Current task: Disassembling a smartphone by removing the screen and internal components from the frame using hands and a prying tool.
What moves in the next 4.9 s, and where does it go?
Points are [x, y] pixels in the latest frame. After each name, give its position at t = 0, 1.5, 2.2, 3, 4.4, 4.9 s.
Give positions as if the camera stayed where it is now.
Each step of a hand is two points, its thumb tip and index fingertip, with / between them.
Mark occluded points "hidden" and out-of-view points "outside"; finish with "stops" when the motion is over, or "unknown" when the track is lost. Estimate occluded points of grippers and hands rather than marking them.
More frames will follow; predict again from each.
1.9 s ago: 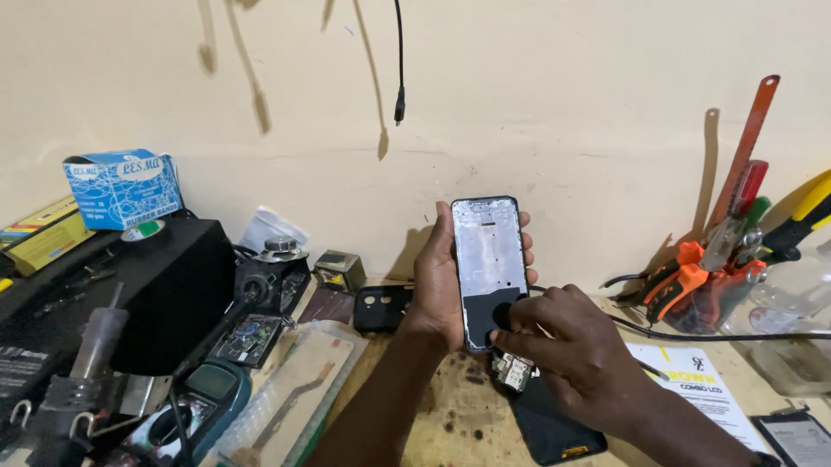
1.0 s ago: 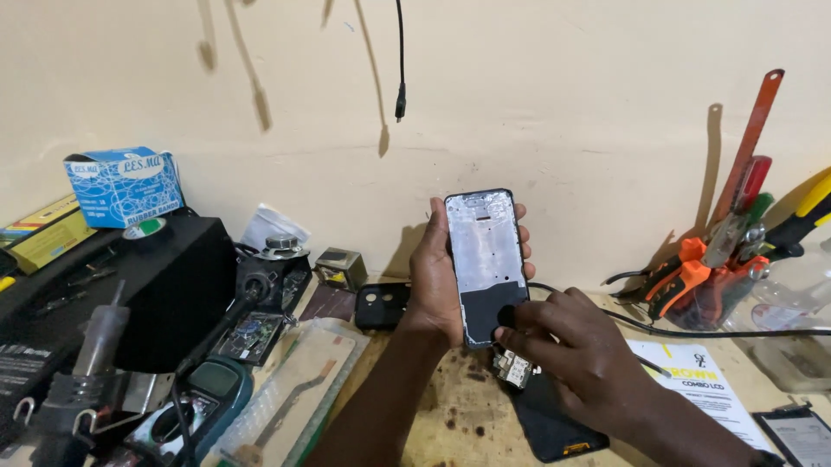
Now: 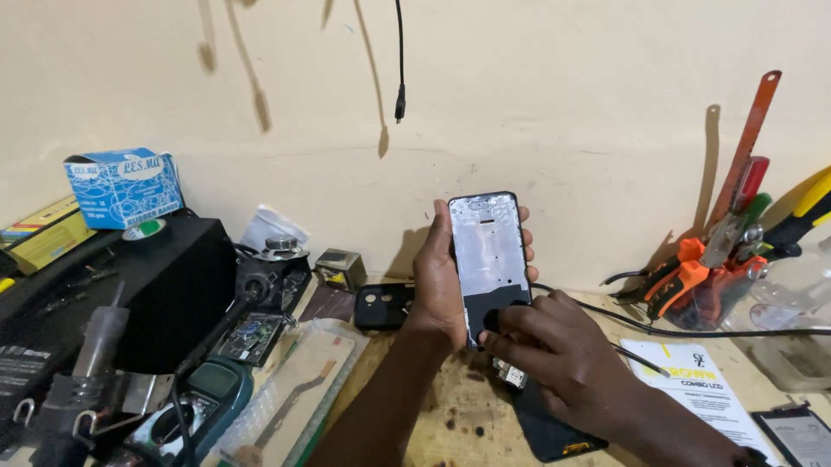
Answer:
smartphone frame with silver and black plate: [491, 267] [522, 240] [559, 296] [567, 292] [557, 296] [543, 284]
left hand: [437, 200]/[524, 211] [412, 195]/[457, 199] [525, 221]/[596, 207] [524, 229]/[591, 206] [509, 235]/[583, 218] [510, 214]/[577, 221]
right hand: [524, 354]/[482, 337] [585, 265]/[612, 298] [642, 186]/[623, 210] [585, 241]/[572, 211] [575, 258]/[554, 240] [566, 275]/[539, 252]

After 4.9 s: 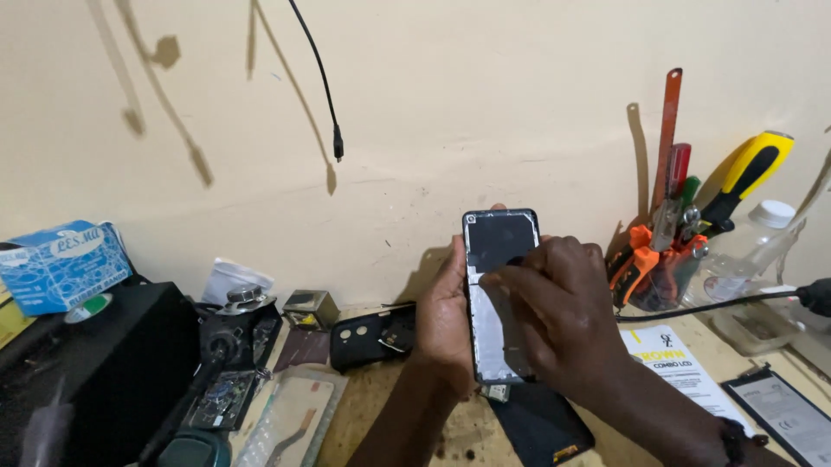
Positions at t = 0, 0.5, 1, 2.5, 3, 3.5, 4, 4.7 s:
smartphone frame with silver and black plate: [501, 298] [495, 291] [475, 287] [502, 304] [494, 304] [505, 311] [505, 313] [505, 318]
green toothbrush: [684, 205] [684, 205] [684, 205] [547, 278] [590, 269] [570, 217] [534, 242] [545, 231]
left hand: [459, 234]/[523, 232] [450, 233]/[499, 210] [428, 239]/[469, 214] [446, 241]/[500, 212] [436, 242]/[540, 253] [449, 244]/[545, 249] [453, 249]/[546, 278] [457, 249]/[541, 270]
right hand: [518, 289]/[489, 271] [517, 327]/[484, 310] [595, 340]/[580, 344] [550, 223]/[530, 250] [562, 239]/[577, 224] [574, 196]/[541, 193] [538, 247]/[537, 249] [543, 233]/[547, 237]

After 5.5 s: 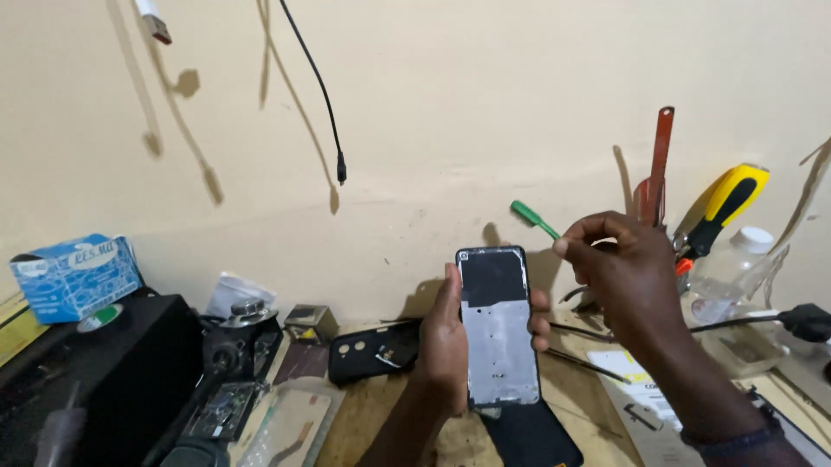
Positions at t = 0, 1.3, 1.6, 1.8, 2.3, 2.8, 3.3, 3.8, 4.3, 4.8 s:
smartphone frame with silver and black plate: [499, 327] [456, 284] [439, 281] [433, 282] [430, 285] [431, 286] [437, 290] [437, 288] [428, 282] [429, 283]
green toothbrush: [560, 240] [459, 320] [457, 340] [458, 304] [461, 319] [474, 366] [478, 332] [489, 350] [568, 287] [530, 328]
left hand: [449, 262]/[536, 282] [406, 249]/[468, 238] [391, 247]/[452, 232] [378, 244]/[444, 233] [377, 244]/[442, 235] [383, 244]/[446, 239] [387, 247]/[451, 238] [384, 245]/[450, 237] [366, 246]/[435, 223] [349, 264]/[430, 227]
right hand: [559, 240]/[564, 253] [466, 322]/[456, 319] [470, 338]/[462, 340] [478, 305]/[459, 300] [470, 311]/[458, 313] [484, 344]/[473, 361] [482, 321]/[478, 326] [485, 339]/[478, 343] [577, 278]/[570, 291] [510, 321]/[504, 331]

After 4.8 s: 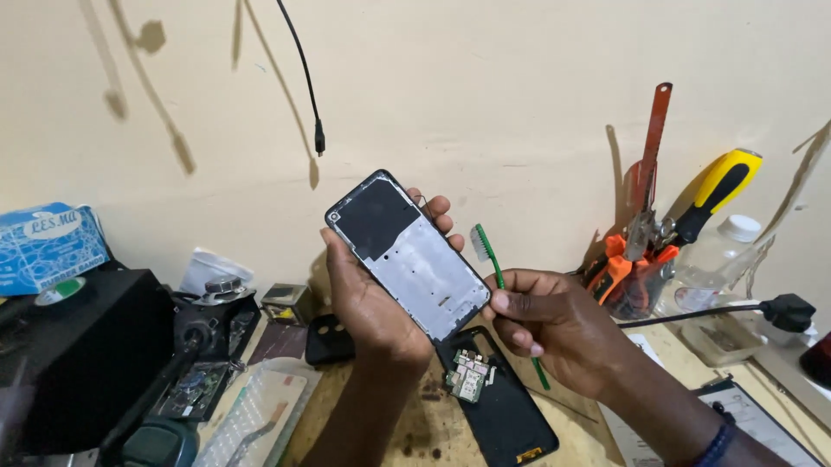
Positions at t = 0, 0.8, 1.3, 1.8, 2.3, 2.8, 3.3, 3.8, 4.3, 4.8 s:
smartphone frame with silver and black plate: [408, 256] [404, 257] [393, 259] [420, 273] [436, 278] [438, 275] [440, 280] stops
green toothbrush: [509, 304] [505, 301] [483, 302] [698, 154] [714, 164] [686, 173] [684, 183] stops
thin metal prying needle: [567, 406] [567, 406] [567, 406] [567, 406] [567, 406] [567, 406] [567, 406] [548, 366] [529, 328] [511, 290]
left hand: [324, 234]/[411, 197] [326, 238]/[409, 200] [317, 239]/[395, 211] [355, 225]/[429, 220] [374, 230]/[446, 225] [374, 227]/[441, 217] [374, 228]/[452, 228] [376, 230]/[464, 243] [378, 233]/[466, 246] [384, 235]/[456, 234]
right hand: [490, 298]/[484, 308] [495, 278]/[485, 318] [481, 299]/[482, 319] [681, 163]/[683, 158] [692, 175]/[697, 164] [687, 194]/[672, 184] [717, 183]/[713, 151] [569, 400]/[567, 394] [561, 383]/[563, 376] [525, 307]/[502, 292]

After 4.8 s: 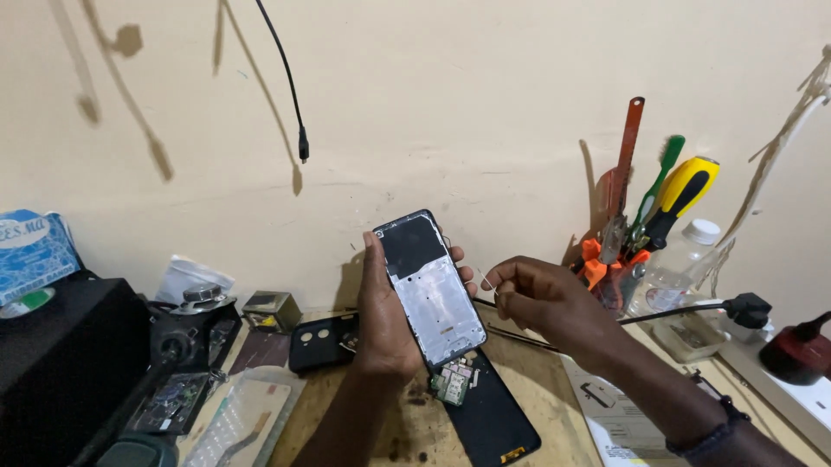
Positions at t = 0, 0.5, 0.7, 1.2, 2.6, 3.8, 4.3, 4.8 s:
smartphone frame with silver and black plate: [428, 288] [441, 292] [447, 296] [450, 300] [450, 298] [441, 303] [441, 303] [449, 309]
thin metal prying needle: [495, 292] [493, 262] [484, 266] [474, 275] [474, 273] [494, 279] [495, 282] [470, 282]
left hand: [370, 239]/[440, 238] [390, 236]/[460, 235] [418, 224]/[456, 220] [402, 248]/[466, 244] [404, 244]/[459, 236] [414, 240]/[464, 264] [406, 237]/[457, 259] [416, 237]/[468, 263]
right hand: [508, 309]/[486, 294] [501, 255]/[501, 246] [491, 258]/[494, 249] [487, 267]/[484, 265] [492, 268]/[490, 259] [490, 300]/[473, 266] [484, 289]/[470, 261] [479, 280]/[469, 272]

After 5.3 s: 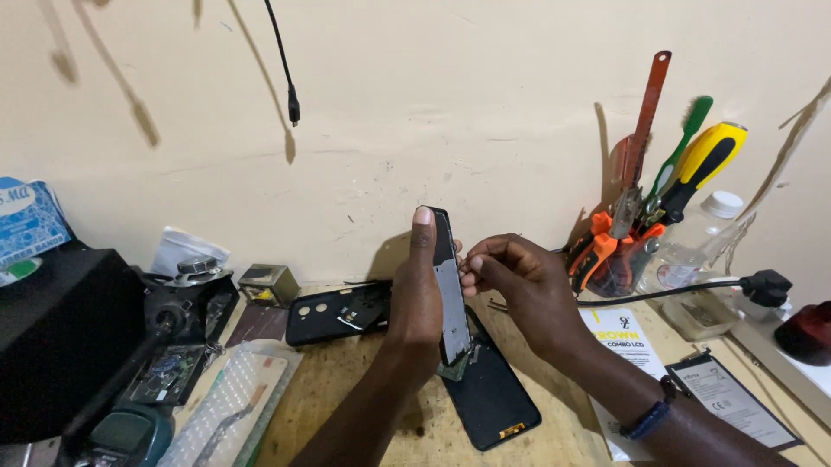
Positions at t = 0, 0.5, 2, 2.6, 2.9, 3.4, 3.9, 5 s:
left hand: [425, 211]/[468, 241] [419, 214]/[463, 238] [404, 224]/[458, 229] stops

